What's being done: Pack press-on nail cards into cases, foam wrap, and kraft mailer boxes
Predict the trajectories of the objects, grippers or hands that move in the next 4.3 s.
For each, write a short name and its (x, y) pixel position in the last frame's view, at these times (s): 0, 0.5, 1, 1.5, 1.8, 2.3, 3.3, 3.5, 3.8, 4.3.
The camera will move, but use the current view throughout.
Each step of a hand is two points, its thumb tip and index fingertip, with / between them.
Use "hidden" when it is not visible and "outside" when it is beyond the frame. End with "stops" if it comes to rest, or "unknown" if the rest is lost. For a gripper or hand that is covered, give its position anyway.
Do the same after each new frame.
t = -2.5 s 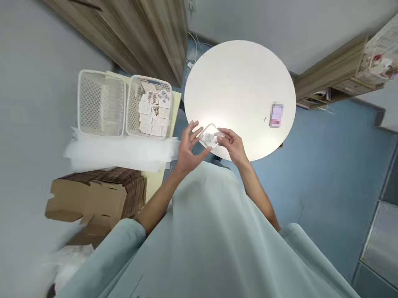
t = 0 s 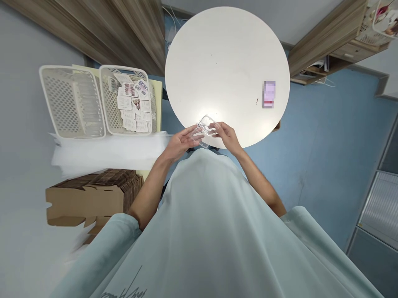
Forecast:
clear plastic hinged case: (205, 128) (209, 128) (200, 132) (171, 140) (171, 140) (189, 132) (208, 127) (209, 127) (208, 126) (207, 130)
card of dark press-on nails: hidden hidden hidden (201, 128) (200, 128) (211, 121) (209, 138) (209, 137) (208, 135) (208, 140)
left hand: (200, 143)/(199, 126) (204, 141)/(201, 131) (199, 135)/(197, 127) (170, 143)/(167, 136) (170, 143)/(166, 137) (187, 134)/(186, 129) (203, 126)/(205, 124) (202, 126)/(206, 124) (202, 125)/(206, 123) (201, 130)/(205, 127)
right hand: (213, 125)/(209, 127) (210, 121)/(212, 122) (201, 125)/(202, 126) (202, 132)/(204, 123) (202, 131)/(203, 125) (213, 119)/(219, 121) (213, 136)/(214, 133) (214, 135)/(212, 132) (213, 133)/(211, 130) (215, 109)/(215, 117)

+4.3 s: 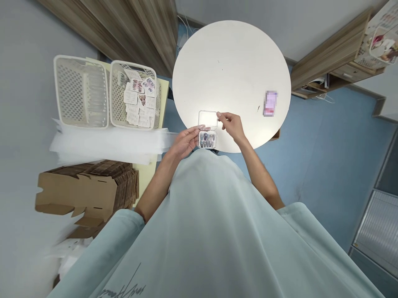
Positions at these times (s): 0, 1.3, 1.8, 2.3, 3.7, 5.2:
clear plastic hinged case: (208, 130) (204, 136) (205, 132) (199, 131) stops
card of dark press-on nails: (208, 140) (204, 139) (205, 133) (199, 131) hidden (198, 130)
left hand: (202, 129)/(205, 127) (197, 127)/(200, 122) (198, 138)/(193, 126) (193, 135)/(189, 128) (157, 144)/(156, 138) (134, 150)/(128, 145)
right hand: (217, 111)/(217, 119) (207, 141)/(211, 142) (207, 138)/(211, 140) (199, 133)/(206, 136) (181, 135)/(182, 135) (146, 148)/(147, 144)

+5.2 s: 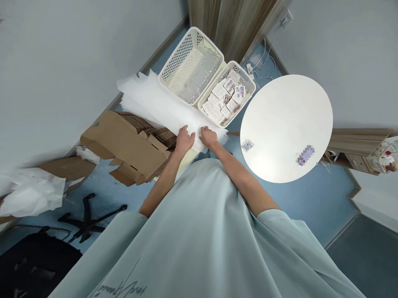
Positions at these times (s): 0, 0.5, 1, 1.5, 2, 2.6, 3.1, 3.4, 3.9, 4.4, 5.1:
clear plastic hinged case: (248, 146) (248, 146) (248, 146) (248, 146) (248, 146) (248, 146) (248, 146) (249, 145) (250, 145) (252, 145) (255, 147)
white foam wrap sheet: (171, 109) (173, 110) (231, 127) (268, 129) (277, 141) (268, 145) (262, 145) (262, 144) (264, 141) stops
left hand: (194, 133)/(188, 125) (196, 128)/(188, 124) (222, 119)/(220, 122) (269, 133)/(265, 126) (280, 145)/(277, 141) (273, 140)/(268, 146) (268, 150)/(264, 147) (261, 145)/(259, 144) (256, 141)/(253, 137) (246, 147)/(248, 140) (245, 150)/(250, 142)
right hand: (201, 136)/(202, 132) (209, 135)/(207, 133) (253, 149)/(257, 150) (266, 166)/(267, 167) (275, 152)/(274, 152) (268, 150)/(268, 151) (267, 147)/(265, 148) (270, 146)/(269, 147) (272, 151)/(272, 152) (274, 152)/(274, 152) (268, 160)/(269, 158)

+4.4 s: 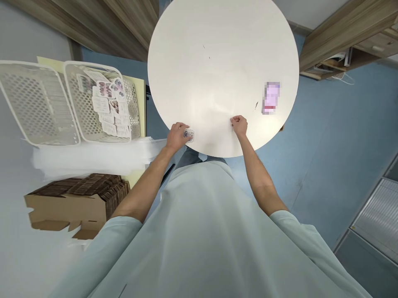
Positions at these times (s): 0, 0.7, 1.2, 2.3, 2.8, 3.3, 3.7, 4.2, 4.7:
clear plastic hinged case: (188, 134) (193, 134) (209, 134) stops
card of dark press-on nails: (188, 134) (193, 134) (209, 134) hidden (206, 134) (206, 134) (206, 134) hidden hidden
white foam wrap sheet: (211, 114) (213, 111) (215, 111) (204, 105) (208, 109) (207, 110) (208, 110) (210, 111) (207, 109)
left hand: (190, 137)/(189, 128) (191, 141)/(193, 128) (205, 140)/(210, 128) (200, 134)/(200, 134) (199, 131)/(200, 133) (199, 130)/(199, 132) (197, 132)/(198, 130) (210, 149)/(211, 135) (202, 142)/(211, 133)
right hand: (232, 119)/(232, 119) (230, 133)/(231, 129) (228, 136)/(230, 136) (199, 140)/(198, 142) (211, 135)/(213, 135) (213, 134)/(213, 134) (210, 134)/(212, 134) (210, 134)/(213, 134) (217, 136)/(210, 129)

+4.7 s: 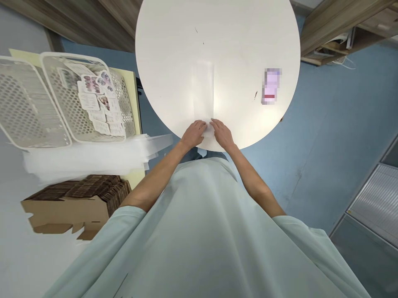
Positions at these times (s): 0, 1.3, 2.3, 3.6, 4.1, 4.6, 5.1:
white foam wrap sheet: (204, 101) (203, 97) (203, 116) (202, 122) (203, 126) (201, 122) (200, 122)
left hand: (201, 137)/(209, 126) (199, 115)/(197, 108) (203, 140)/(205, 129) (203, 138)/(204, 124) (201, 138)/(203, 131) (200, 127)/(196, 118) (199, 126)/(187, 120)
right hand: (216, 130)/(208, 123) (208, 112)/(206, 111) (209, 138)/(207, 129) (208, 134)/(202, 124) (205, 137)/(203, 131) (204, 122)/(203, 115) (206, 123)/(206, 121)

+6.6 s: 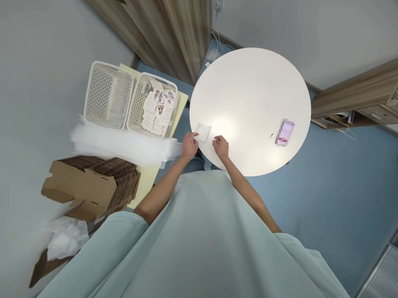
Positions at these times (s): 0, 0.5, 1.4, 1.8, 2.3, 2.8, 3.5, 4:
flat kraft mailer box blank: (80, 190) (80, 190) (80, 190) (74, 189) (73, 193) (17, 217) (164, 173) (241, 140)
left hand: (193, 141)/(199, 135) (182, 159)/(185, 151) (118, 193)/(118, 188) (108, 191)/(117, 188) (110, 193)/(118, 188) (1, 246)/(17, 227) (171, 191)/(186, 182) (238, 161)/(247, 160)
right hand: (215, 141)/(213, 139) (215, 152)/(212, 151) (135, 181)/(138, 180) (122, 193)/(120, 186) (130, 192)/(131, 189) (118, 197)/(119, 194) (198, 180)/(209, 175) (259, 157)/(258, 160)

